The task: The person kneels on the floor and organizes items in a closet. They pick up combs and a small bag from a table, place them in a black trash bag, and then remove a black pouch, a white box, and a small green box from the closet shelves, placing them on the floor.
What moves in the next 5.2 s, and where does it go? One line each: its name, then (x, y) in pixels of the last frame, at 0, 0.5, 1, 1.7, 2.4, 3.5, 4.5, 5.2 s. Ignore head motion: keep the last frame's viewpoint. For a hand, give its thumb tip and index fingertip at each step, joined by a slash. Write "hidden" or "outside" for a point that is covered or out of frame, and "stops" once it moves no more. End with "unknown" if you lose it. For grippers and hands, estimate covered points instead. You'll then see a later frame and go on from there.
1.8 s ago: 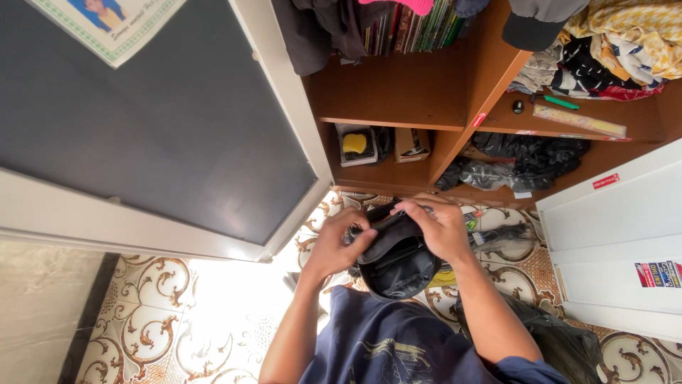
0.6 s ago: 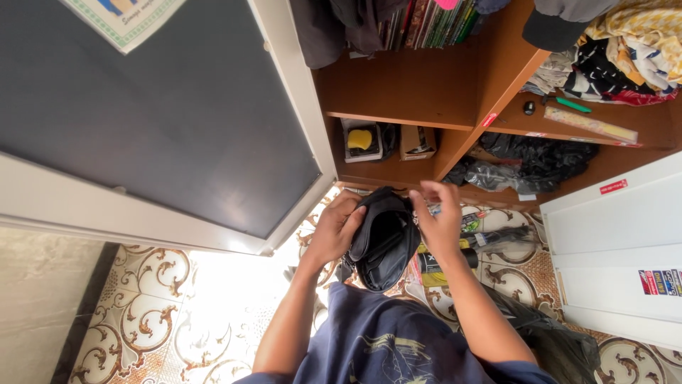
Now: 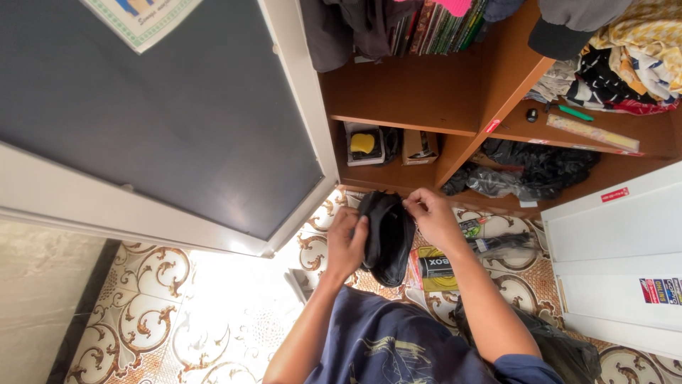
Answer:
black zip pouch with orange logo: (385, 238) (394, 222) (397, 232) (394, 222) (381, 204) (364, 177) (328, 148) (338, 181)
left hand: (364, 219)/(360, 228) (391, 235)/(385, 222) (386, 217)/(384, 208) (376, 221)/(370, 189) (355, 182)/(358, 180) (375, 194)/(369, 180) (318, 173)/(311, 161) (313, 186)/(313, 171)
right hand: (405, 204)/(406, 208) (404, 200)/(403, 199) (397, 218)/(396, 216) (408, 208)/(412, 208) (424, 211)/(425, 211) (378, 220)/(384, 207) (391, 226)/(394, 210) (397, 206)/(403, 194)

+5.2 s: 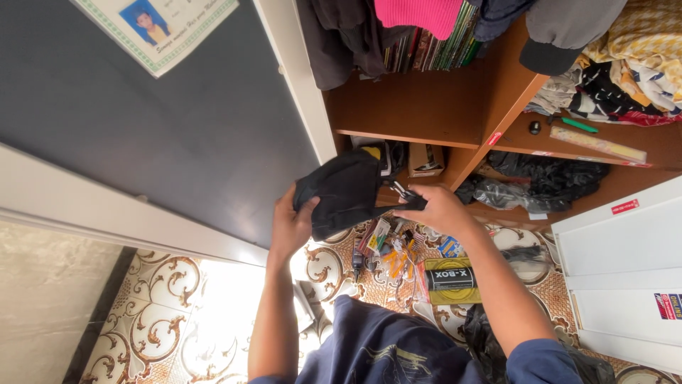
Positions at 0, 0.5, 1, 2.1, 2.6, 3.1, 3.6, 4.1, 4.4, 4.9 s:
black zip pouch with orange logo: (340, 193) (354, 207) (344, 204) (410, 218) (400, 226) (391, 211) (399, 215) (395, 238) (372, 258) (383, 257)
left hand: (316, 198)/(316, 183) (330, 212)/(325, 196) (322, 210)/(314, 196) (415, 227)/(401, 202) (363, 179)/(370, 188) (350, 190)/(366, 189) (354, 186)/(347, 182) (369, 260)/(370, 232) (352, 261)/(353, 256) (371, 255)/(368, 250)
right hand: (399, 217)/(405, 206) (405, 203)/(398, 185) (413, 188)/(413, 169) (424, 193)/(427, 176) (443, 205)/(442, 190) (415, 240)/(393, 230) (424, 224)/(429, 227) (427, 220)/(426, 213) (399, 243)/(397, 235) (393, 266)/(405, 256)

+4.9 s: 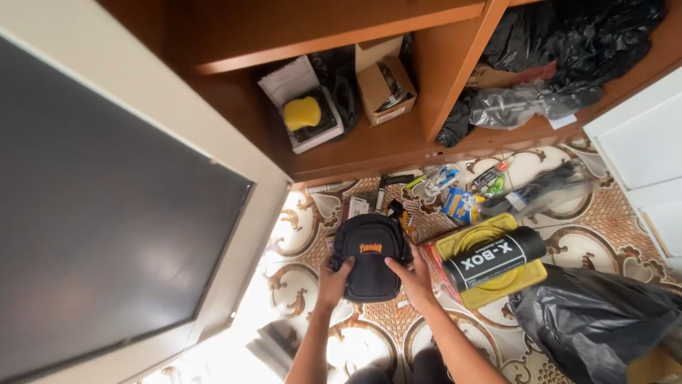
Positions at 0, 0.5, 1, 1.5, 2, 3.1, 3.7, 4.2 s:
black zip pouch with orange logo: (370, 257) (391, 234) (404, 217) (399, 221) (399, 221) (399, 221) (399, 221) hidden
left hand: (351, 258)/(346, 250) (377, 234)/(359, 230) (390, 221)/(370, 211) (388, 235)/(363, 214) (381, 223)/(358, 192) unknown
right hand: (387, 261)/(399, 239) (406, 243)/(419, 226) (423, 219)/(437, 211) (410, 234)/(444, 214) (409, 219)/(429, 182) unknown

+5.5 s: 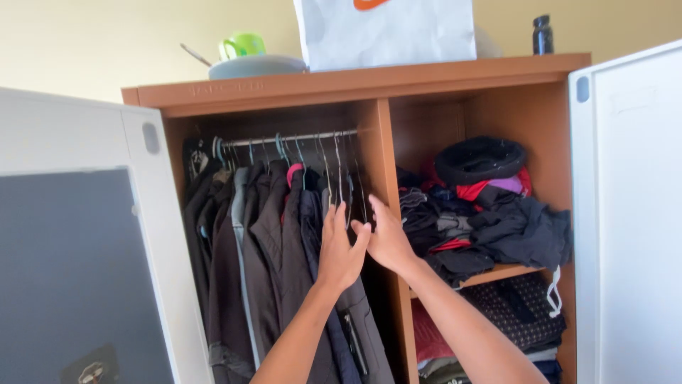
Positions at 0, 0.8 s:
left hand: (366, 226)/(340, 203) (355, 215)/(332, 201)

